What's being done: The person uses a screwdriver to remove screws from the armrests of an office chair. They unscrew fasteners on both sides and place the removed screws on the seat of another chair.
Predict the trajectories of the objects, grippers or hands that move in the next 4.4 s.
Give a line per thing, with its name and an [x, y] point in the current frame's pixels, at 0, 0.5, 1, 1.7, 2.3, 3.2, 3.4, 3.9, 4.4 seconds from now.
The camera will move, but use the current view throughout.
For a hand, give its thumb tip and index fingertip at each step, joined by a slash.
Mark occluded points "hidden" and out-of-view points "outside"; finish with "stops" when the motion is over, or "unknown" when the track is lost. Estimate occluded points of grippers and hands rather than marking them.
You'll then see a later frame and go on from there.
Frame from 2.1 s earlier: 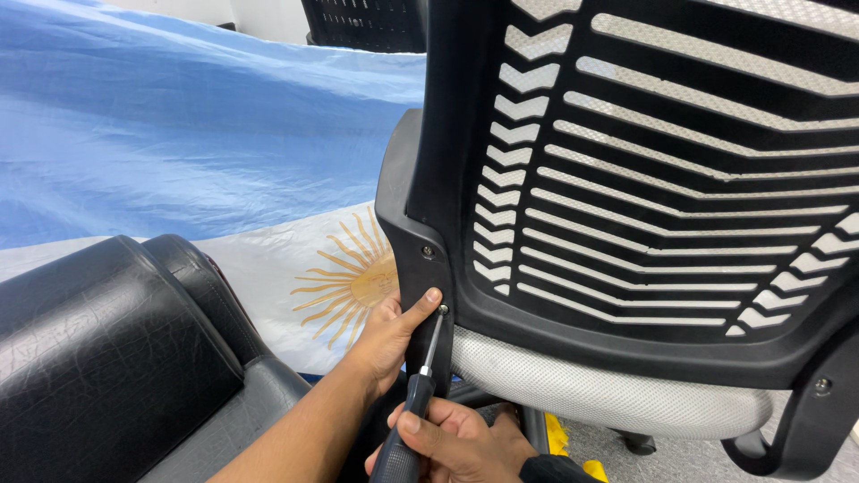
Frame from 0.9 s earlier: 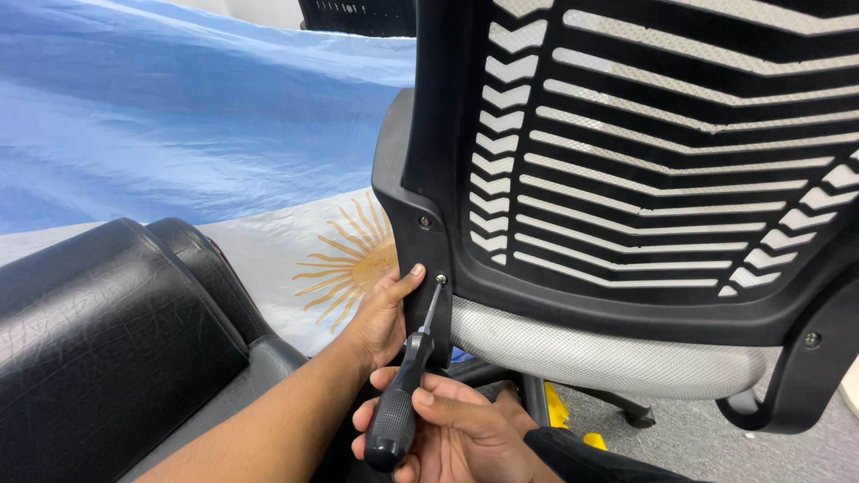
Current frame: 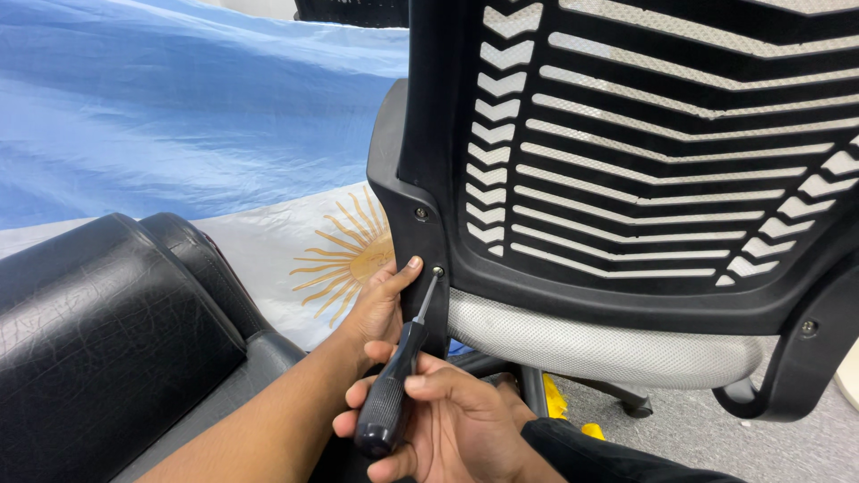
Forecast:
black-handled screwdriver: [401, 360] [417, 369] [449, 389] [518, 398] [533, 400] [502, 404] [519, 403] [514, 403] [516, 392]
left hand: [417, 257]/[430, 259] [417, 258]/[428, 259] [426, 267]/[436, 260] [443, 280]/[444, 275] [460, 288]/[460, 276] stops
right hand: [415, 373]/[367, 350] [394, 372]/[394, 374] [420, 405]/[417, 389] [562, 410]/[528, 419] [586, 411]/[533, 437] [496, 443]/[507, 422] [550, 424]/[532, 420] [509, 424]/[500, 443] [558, 406]/[528, 403]

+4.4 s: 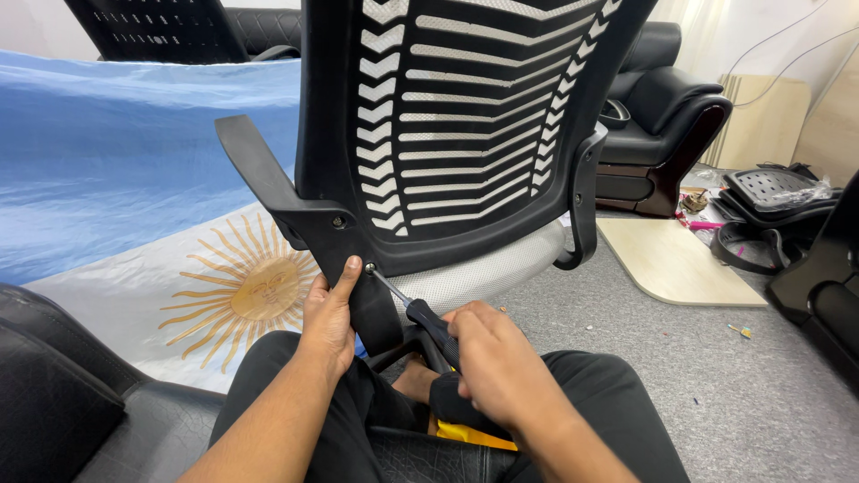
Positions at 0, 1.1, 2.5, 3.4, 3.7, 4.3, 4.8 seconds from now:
left hand: [357, 259]/[354, 260] [361, 259]/[360, 260] [360, 260]/[357, 260] [357, 269]/[348, 297] [399, 279]/[397, 299] [388, 277]/[395, 281] [399, 273]/[399, 282]
right hand: [460, 315]/[440, 328] [446, 329]/[450, 368] [455, 323]/[443, 347] [429, 349]/[443, 322] [417, 363]/[439, 325] [458, 316]/[423, 334] [441, 319]/[436, 330]

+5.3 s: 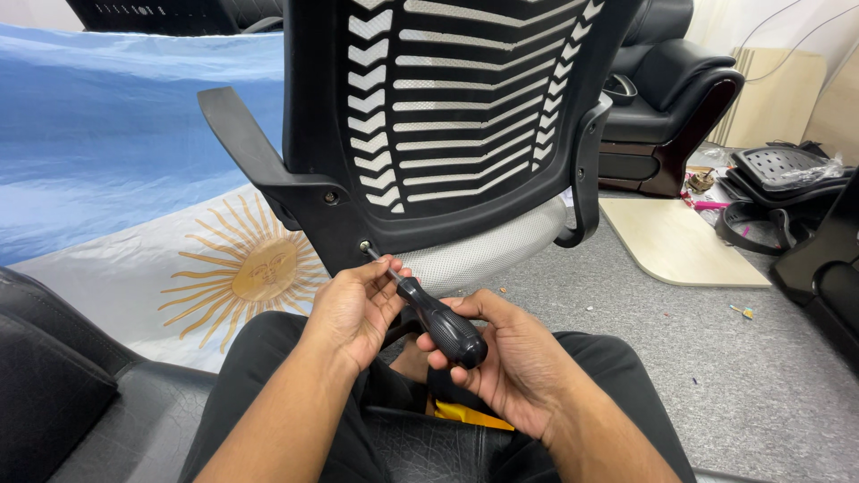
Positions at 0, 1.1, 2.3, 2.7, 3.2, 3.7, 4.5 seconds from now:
left hand: [384, 256]/[390, 259] [388, 253]/[397, 256] [403, 264]/[413, 272] [414, 265]/[408, 269] [395, 272]/[407, 266] [418, 262]/[414, 278] [412, 249]/[415, 285]
right hand: [460, 302]/[431, 315] [454, 288]/[434, 317] [454, 305]/[437, 330] [475, 285]/[438, 327] [469, 304]/[413, 328] [446, 301]/[435, 333] [446, 303]/[426, 332]

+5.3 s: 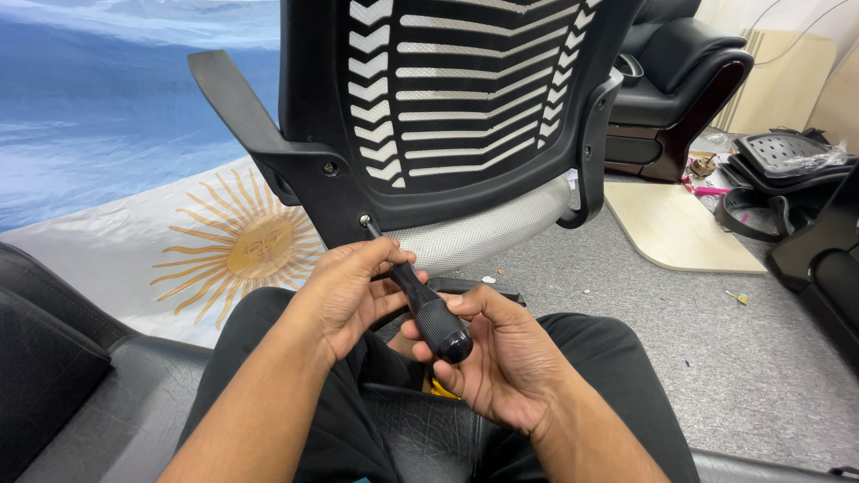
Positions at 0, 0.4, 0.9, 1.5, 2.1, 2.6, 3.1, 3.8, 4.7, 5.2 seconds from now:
left hand: [402, 243]/[406, 253] [421, 253]/[410, 265] [403, 254]/[404, 266] [416, 249]/[409, 262] [395, 249]/[397, 247] [408, 238]/[398, 262] [395, 244]/[398, 257] [409, 252]/[406, 257] [414, 253]/[406, 258] [402, 249]/[401, 258]
right hand: [455, 297]/[417, 311] [443, 288]/[434, 307] [465, 294]/[406, 324] [449, 287]/[434, 315] [461, 297]/[413, 316] [449, 286]/[431, 323] [462, 280]/[411, 315] [444, 287]/[441, 318] [428, 294]/[420, 326] [442, 294]/[401, 312]

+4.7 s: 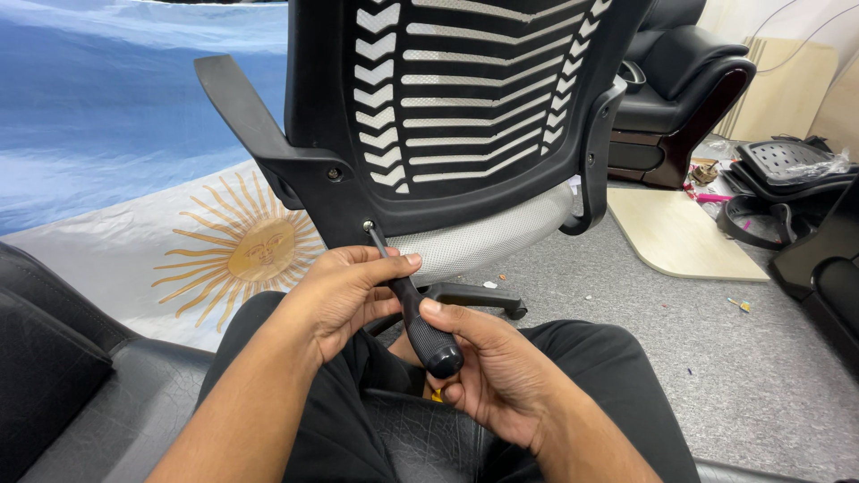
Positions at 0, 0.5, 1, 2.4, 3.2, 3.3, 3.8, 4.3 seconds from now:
black-handled screwdriver: [413, 306] [414, 302] [419, 296] [440, 289] [437, 288] [440, 280] [417, 262] [410, 254]
left hand: [416, 258]/[408, 263] [404, 254]/[402, 263] [404, 249]/[406, 254] [362, 239]/[351, 221] [354, 247]/[331, 225] [344, 231]/[315, 212] [340, 186]/[318, 163] [331, 180]/[322, 172]
right hand: [429, 300]/[422, 331] [444, 300]/[403, 318] [444, 282]/[427, 323] [448, 321]/[445, 302] [457, 296]/[444, 312] [465, 289]/[445, 300] [442, 272]/[423, 283] [433, 265]/[417, 274]

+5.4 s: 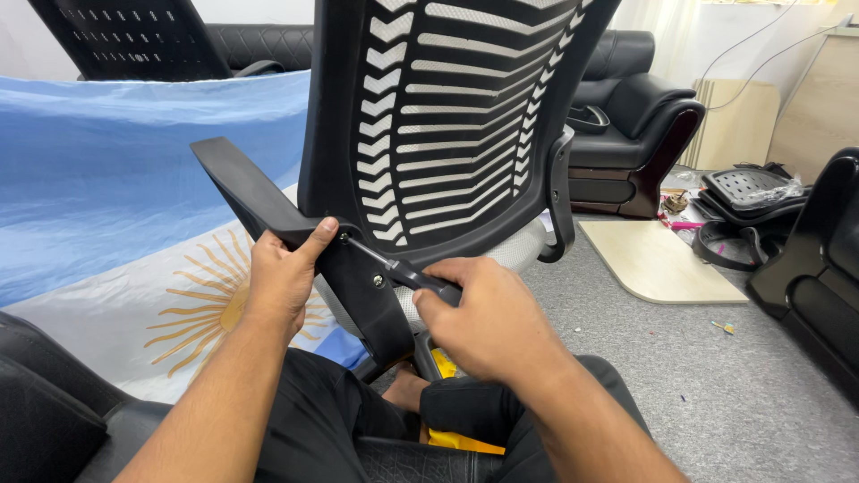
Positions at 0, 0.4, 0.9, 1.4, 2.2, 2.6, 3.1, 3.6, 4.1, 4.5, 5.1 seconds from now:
black-handled screwdriver: [409, 276] [413, 285] [417, 277] [433, 282] [523, 304] [518, 309] [532, 304] [554, 300] [564, 296] [571, 295] [576, 296]
black office chair with white mesh: [456, 181] [459, 181] [460, 182] [461, 181] [461, 185] [449, 186] [419, 186] [411, 187] [405, 193] [408, 192] [392, 196]
left hand: [332, 223]/[319, 222] [336, 221]/[328, 222] [327, 213]/[327, 219] [315, 215]/[321, 223] [413, 304]/[308, 262] [394, 305]/[296, 268] [319, 295]/[238, 273] [414, 287]/[413, 284] [482, 268]/[486, 269] [495, 259]/[486, 258] [479, 249]/[472, 246]
right hand: [428, 300]/[429, 289] [434, 295]/[436, 291] [439, 298]/[445, 295] [455, 314]/[450, 286] [531, 305]/[513, 309] [529, 307]/[506, 309] [540, 305]/[518, 305] [566, 299]/[546, 301] [576, 297]/[555, 303] [585, 298]/[565, 301] [591, 292]/[570, 300]

